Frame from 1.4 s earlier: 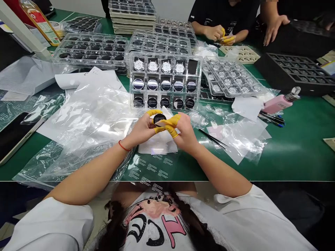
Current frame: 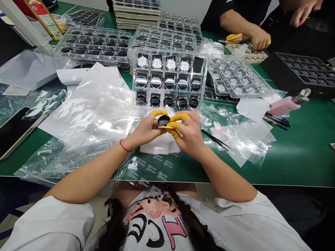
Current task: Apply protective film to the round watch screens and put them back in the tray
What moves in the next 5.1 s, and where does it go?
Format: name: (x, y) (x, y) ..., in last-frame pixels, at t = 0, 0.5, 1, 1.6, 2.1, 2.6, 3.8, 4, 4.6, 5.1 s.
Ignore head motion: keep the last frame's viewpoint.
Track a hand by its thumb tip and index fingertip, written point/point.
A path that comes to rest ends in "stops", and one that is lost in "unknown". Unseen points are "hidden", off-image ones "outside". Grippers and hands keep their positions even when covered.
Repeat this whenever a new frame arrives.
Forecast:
round black watch screen: (163, 121) (165, 127) (168, 128) (166, 122) (197, 64) hidden (199, 66) stops
round black watch screen: (184, 66) (184, 66) (184, 66) (184, 66) (184, 66) (185, 64) (168, 128) (165, 124) (163, 124) (156, 112)
yellow and white scraper card: (166, 128) (170, 122) (174, 118) (180, 118) (185, 119) stops
small white wiping cloth: (169, 110) (169, 110) (169, 110) (169, 110) (169, 110) (169, 110) (169, 110) (174, 116) (162, 122) (173, 115)
left hand: (171, 131)/(167, 115) (172, 133)/(169, 119) (174, 137)/(171, 121) (171, 131)/(165, 112) (168, 126)/(161, 113) (169, 120)/(162, 111) (174, 137)/(171, 121) (173, 132)/(168, 118) (169, 133)/(166, 117) (167, 121)/(155, 106)
right hand: (171, 128)/(167, 128) (174, 124)/(170, 123) (176, 119)/(176, 121) (170, 118)/(166, 110) (196, 62)/(196, 59) (177, 71)/(178, 67) (175, 116)/(173, 113) (174, 116)/(172, 116) (163, 127)/(159, 126) (182, 113)/(182, 107)

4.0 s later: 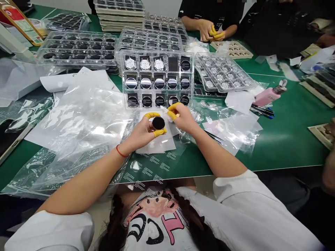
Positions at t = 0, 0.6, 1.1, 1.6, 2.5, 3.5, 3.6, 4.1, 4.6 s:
round black watch screen: (158, 123) (156, 124) (148, 113) (143, 111) (137, 104) (137, 107) (137, 107) (161, 123) (163, 126)
small white wiping cloth: (166, 114) (154, 122) (165, 114) stops
left hand: (166, 131)/(160, 117) (163, 132)/(158, 117) (159, 120)/(146, 106) (156, 119)/(140, 104) (151, 111)/(131, 93) (148, 112)/(136, 102) (148, 111)/(135, 102) (168, 132)/(162, 115) (169, 135)/(164, 118)
right hand: (167, 115)/(165, 115) (156, 126)/(153, 126) (173, 111)/(173, 105) (158, 130)/(156, 121) (177, 112)/(175, 106) (172, 116)/(171, 115) (172, 115)/(173, 115) (169, 116)/(172, 120) (163, 120)/(167, 123)

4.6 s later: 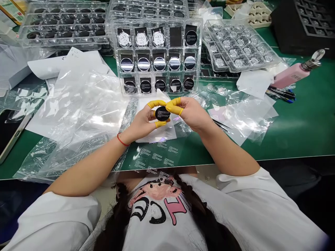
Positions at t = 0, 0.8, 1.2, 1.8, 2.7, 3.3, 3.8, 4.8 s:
round black watch screen: (162, 114) (163, 114) (163, 114) (163, 114) (163, 114) (157, 109) (157, 111) (152, 104)
yellow and white scraper card: hidden hidden hidden hidden hidden (178, 106) (161, 108) (155, 116)
left hand: (169, 123)/(164, 105) (169, 125)/(165, 105) (169, 125)/(165, 105) (169, 124)/(164, 105) (169, 124)/(164, 105) (164, 120)/(160, 102) (165, 120)/(161, 103) (160, 116)/(154, 96)
right hand: (162, 107)/(167, 110) (162, 108)/(167, 111) (163, 107)/(167, 110) (163, 107)/(167, 110) (164, 108)/(167, 110) (181, 111)/(181, 105) (164, 109)/(161, 109) (163, 113)/(156, 115)

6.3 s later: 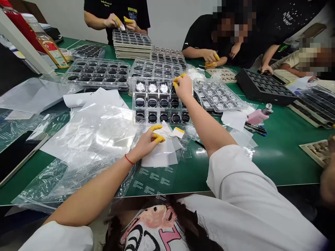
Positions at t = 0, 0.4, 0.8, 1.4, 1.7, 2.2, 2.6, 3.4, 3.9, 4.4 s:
round black watch screen: (164, 88) (164, 87) (161, 134) (164, 140) (165, 140) (163, 139) (164, 139) (163, 140) (162, 136) (153, 128)
left hand: (163, 138)/(161, 128) (163, 132)/(159, 126) (169, 141)/(165, 126) (171, 148)/(169, 131) (171, 149)/(168, 130) (169, 147)/(166, 132) (169, 147)/(165, 133) (172, 147)/(165, 135) (170, 143)/(161, 128) (162, 135)/(153, 123)
right hand: (173, 84)/(172, 84) (166, 91)/(163, 87) (168, 133)/(163, 134) (167, 139)/(167, 138) (165, 138)/(166, 137) (187, 129)/(186, 128) (167, 133)/(167, 133) (164, 132)/(162, 132) (172, 131)/(168, 126) (166, 137)/(164, 131)

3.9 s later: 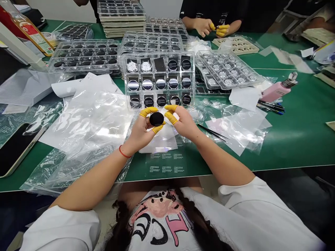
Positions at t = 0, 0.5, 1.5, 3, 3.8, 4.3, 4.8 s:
round black watch screen: (157, 119) (147, 112) (151, 114) (162, 124) (161, 124) (159, 121) (159, 121)
left hand: (165, 126)/(155, 112) (157, 119)/(148, 107) (159, 123)/(152, 109) (167, 133)/(164, 117) (167, 133)/(163, 117) (165, 130)/(161, 115) (165, 129)/(161, 115)
right hand: (168, 114)/(164, 109) (162, 121)/(160, 115) (165, 117)/(168, 118) (164, 117)/(166, 120) (164, 118)/(166, 119) (182, 120)/(181, 115) (180, 118)/(179, 117)

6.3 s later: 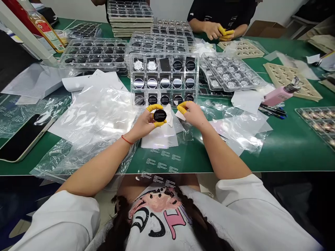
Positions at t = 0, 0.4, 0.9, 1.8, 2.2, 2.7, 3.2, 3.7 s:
round black watch screen: (160, 116) (166, 98) (165, 62) (164, 65) stops
round black watch screen: (152, 66) (152, 66) (152, 66) (158, 118) (159, 119) stops
small white wiping cloth: (169, 114) (169, 114) (169, 114) (169, 114) (169, 114) (169, 114) (170, 114) (159, 114)
left hand: (166, 123)/(162, 109) (162, 120)/(158, 103) (163, 128)/(171, 119) (167, 127)/(163, 110) (168, 127)/(165, 113) (167, 125)/(161, 111) stops
right hand: (178, 108)/(178, 110) (165, 98)/(165, 88) (160, 63)/(160, 60) (164, 116)/(162, 112) (163, 118)/(163, 119) (179, 109)/(180, 108) (170, 114)/(168, 114) (160, 117)/(158, 116)

